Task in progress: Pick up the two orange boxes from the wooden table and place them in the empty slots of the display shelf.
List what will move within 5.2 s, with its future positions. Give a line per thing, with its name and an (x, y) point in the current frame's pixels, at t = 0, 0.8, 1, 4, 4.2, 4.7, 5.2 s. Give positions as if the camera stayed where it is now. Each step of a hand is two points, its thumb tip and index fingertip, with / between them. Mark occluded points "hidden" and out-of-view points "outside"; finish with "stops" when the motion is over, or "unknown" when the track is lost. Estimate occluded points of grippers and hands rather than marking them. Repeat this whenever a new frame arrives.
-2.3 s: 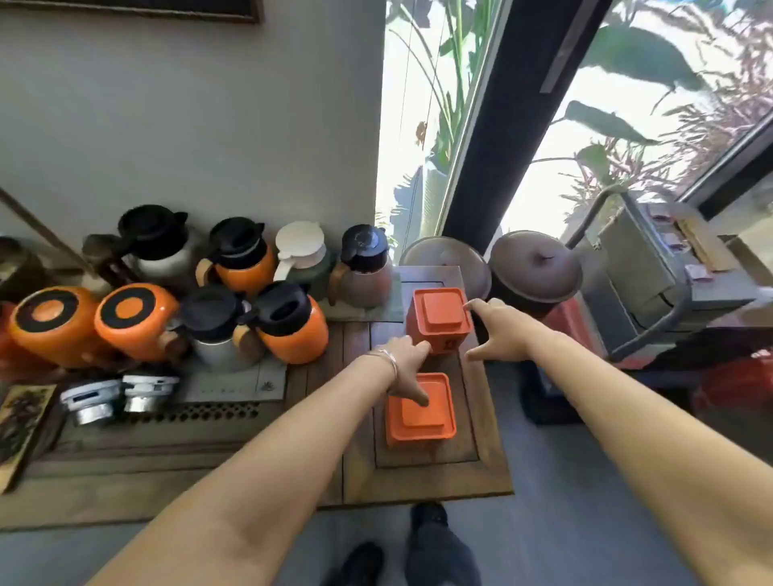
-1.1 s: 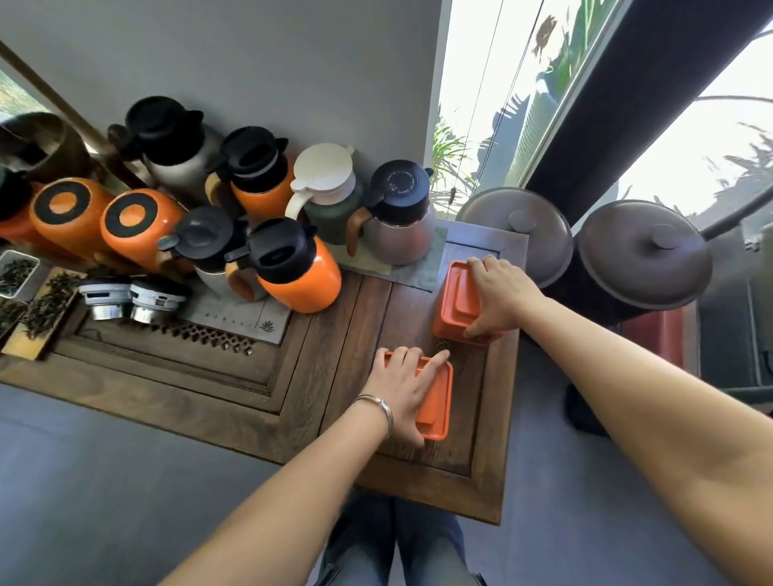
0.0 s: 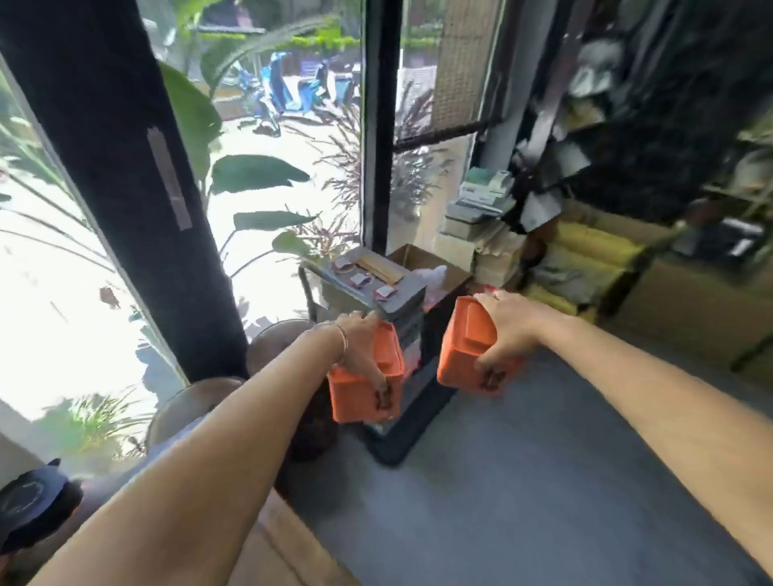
orange square tea tin: (476, 348) outside outside outside outside outside outside
orange square tea tin: (366, 378) outside outside hidden hidden outside outside
left hand: (391, 386)/(383, 320) outside outside unknown
right hand: (471, 372)/(473, 301) outside outside outside outside outside outside

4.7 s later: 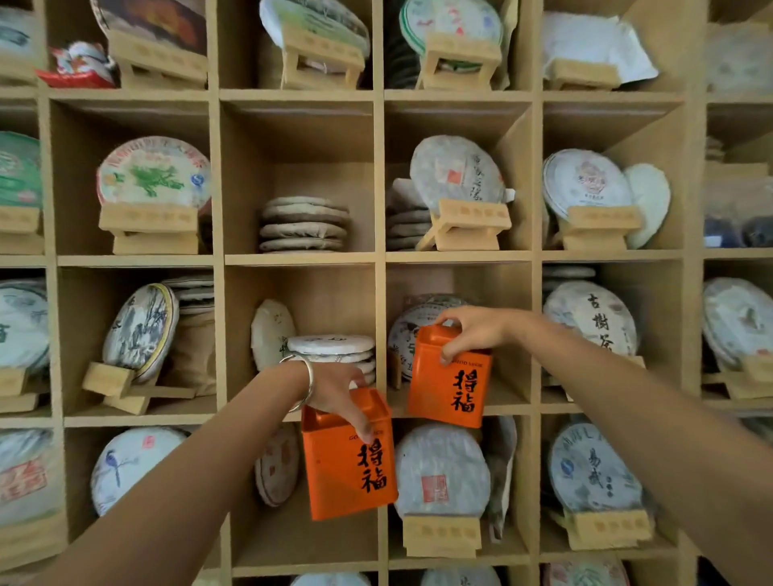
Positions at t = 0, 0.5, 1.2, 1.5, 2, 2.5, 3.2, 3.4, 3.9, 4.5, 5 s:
orange square tea tin: (449, 378) (432, 375) (430, 371) (444, 364) (443, 371) stops
orange square tea tin: (349, 457) (355, 421) (370, 432) (407, 416) (489, 399) (518, 379) (508, 378) (509, 379) (501, 376) (496, 373) (493, 371)
left hand: (376, 446)/(370, 389) (358, 368)/(351, 344) (377, 394)/(371, 363) (428, 392)/(413, 359) (534, 377)/(508, 337) (510, 413)/(480, 371) (510, 405)/(485, 373) (517, 404)/(474, 369) (493, 402)/(467, 384) (478, 402)/(464, 396) (476, 401)/(464, 392)
right hand: (440, 365)/(433, 332) (423, 359)/(412, 333) (424, 351)/(412, 312) (448, 365)/(424, 315) (505, 410)/(498, 331) (528, 387)/(527, 340) (512, 378)/(520, 370) (516, 379)/(526, 364) (514, 403)/(527, 385) (513, 399)/(524, 394) (516, 399)/(524, 411)

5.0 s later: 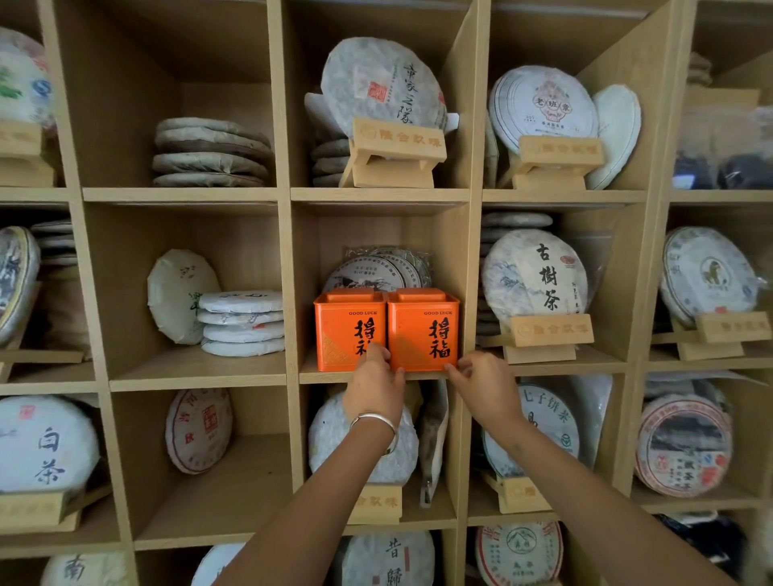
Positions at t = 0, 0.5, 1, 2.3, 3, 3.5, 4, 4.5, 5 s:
left hand: (399, 365)/(387, 355) (398, 363)/(387, 354) (394, 363)/(387, 365) (331, 363)/(313, 339) (332, 363)/(317, 341) (335, 364)/(318, 342) (331, 369)/(314, 342) (301, 407)/(294, 396) (352, 431)/(355, 417)
right hand: (446, 362)/(454, 375) (447, 362)/(455, 376) (452, 367)/(457, 373) (377, 371)/(381, 369) (376, 370)/(382, 383) (378, 371)/(382, 373) (379, 377)/(384, 378) (336, 401)/(346, 389) (391, 425)/(403, 404)

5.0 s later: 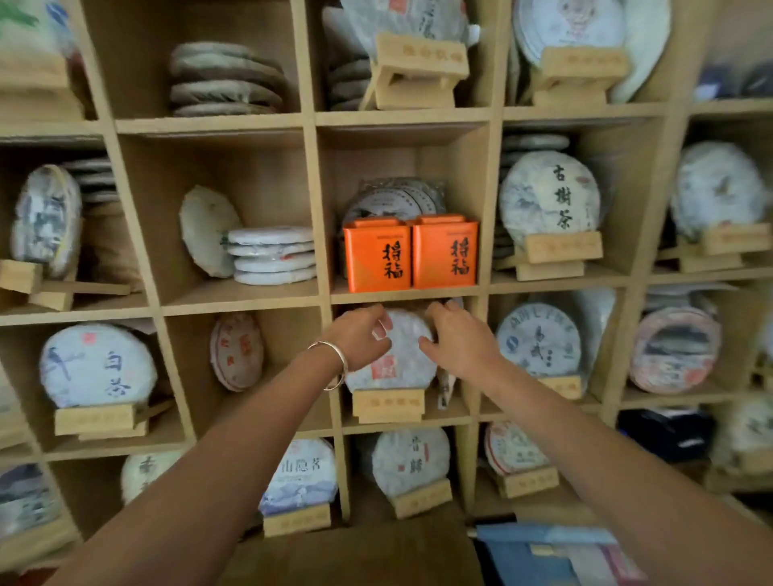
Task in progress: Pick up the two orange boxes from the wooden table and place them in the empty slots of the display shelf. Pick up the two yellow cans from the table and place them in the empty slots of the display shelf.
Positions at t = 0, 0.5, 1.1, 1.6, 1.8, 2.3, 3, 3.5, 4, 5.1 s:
left hand: (387, 339)/(388, 329) (742, 585)/(740, 551) unknown
right hand: (421, 333)/(430, 317) outside unknown

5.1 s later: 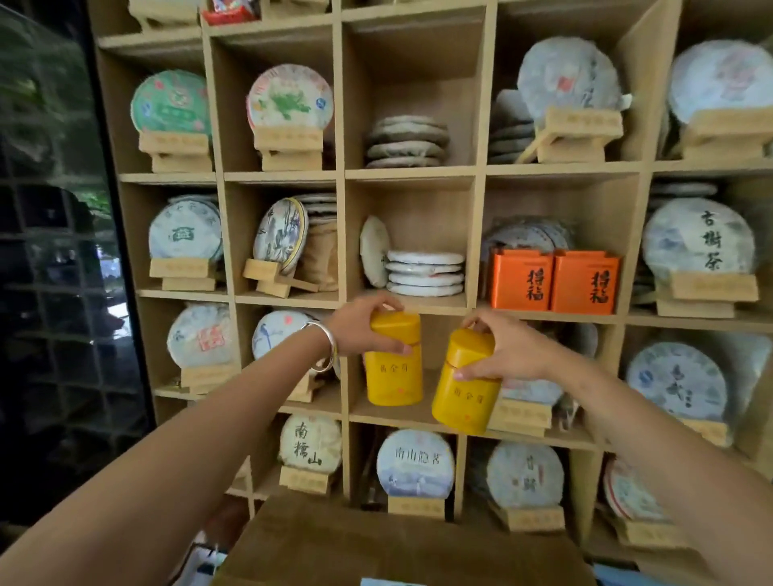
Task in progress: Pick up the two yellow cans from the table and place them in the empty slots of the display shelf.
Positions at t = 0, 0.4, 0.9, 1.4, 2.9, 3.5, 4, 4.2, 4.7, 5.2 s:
yellow tea can: (394, 359) (376, 265) (380, 274) (377, 276) (368, 271) (364, 269) stops
yellow tea can: (467, 382) (425, 272) (414, 271) (410, 271) (403, 271) (401, 271) stops
left hand: (407, 349)/(402, 309) (388, 258)/(388, 225) (391, 268)/(390, 239) (389, 263)/(381, 246) (365, 294)/(353, 266) (359, 299)/(352, 274) (360, 302)/(357, 278) (358, 305)/(357, 278) (359, 305)/(357, 277) (375, 307)/(379, 293)
right hand: (455, 374)/(459, 326) (413, 266)/(422, 232) (403, 266)/(408, 241) (398, 266)/(416, 233) (406, 295)/(422, 277) (404, 299)/(421, 277) (404, 299)/(421, 277) (404, 299)/(421, 276) (404, 299)/(419, 276) (426, 308)/(429, 286)

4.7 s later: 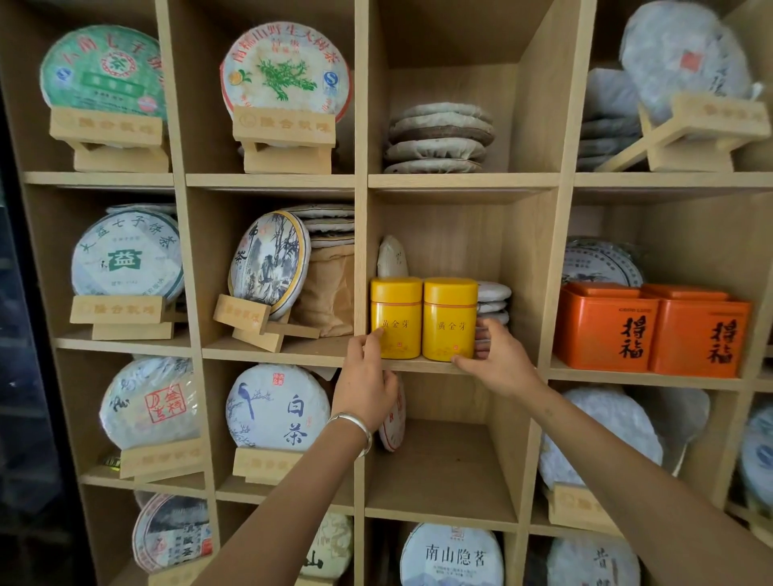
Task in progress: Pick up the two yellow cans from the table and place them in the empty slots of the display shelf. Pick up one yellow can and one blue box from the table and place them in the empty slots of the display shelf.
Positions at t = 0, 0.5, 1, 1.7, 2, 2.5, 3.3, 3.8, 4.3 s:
left hand: (387, 367)/(382, 326) (416, 375)/(419, 352) (756, 537)/(719, 501) unknown
right hand: (450, 358)/(466, 323) (486, 373)/(488, 340) outside unknown

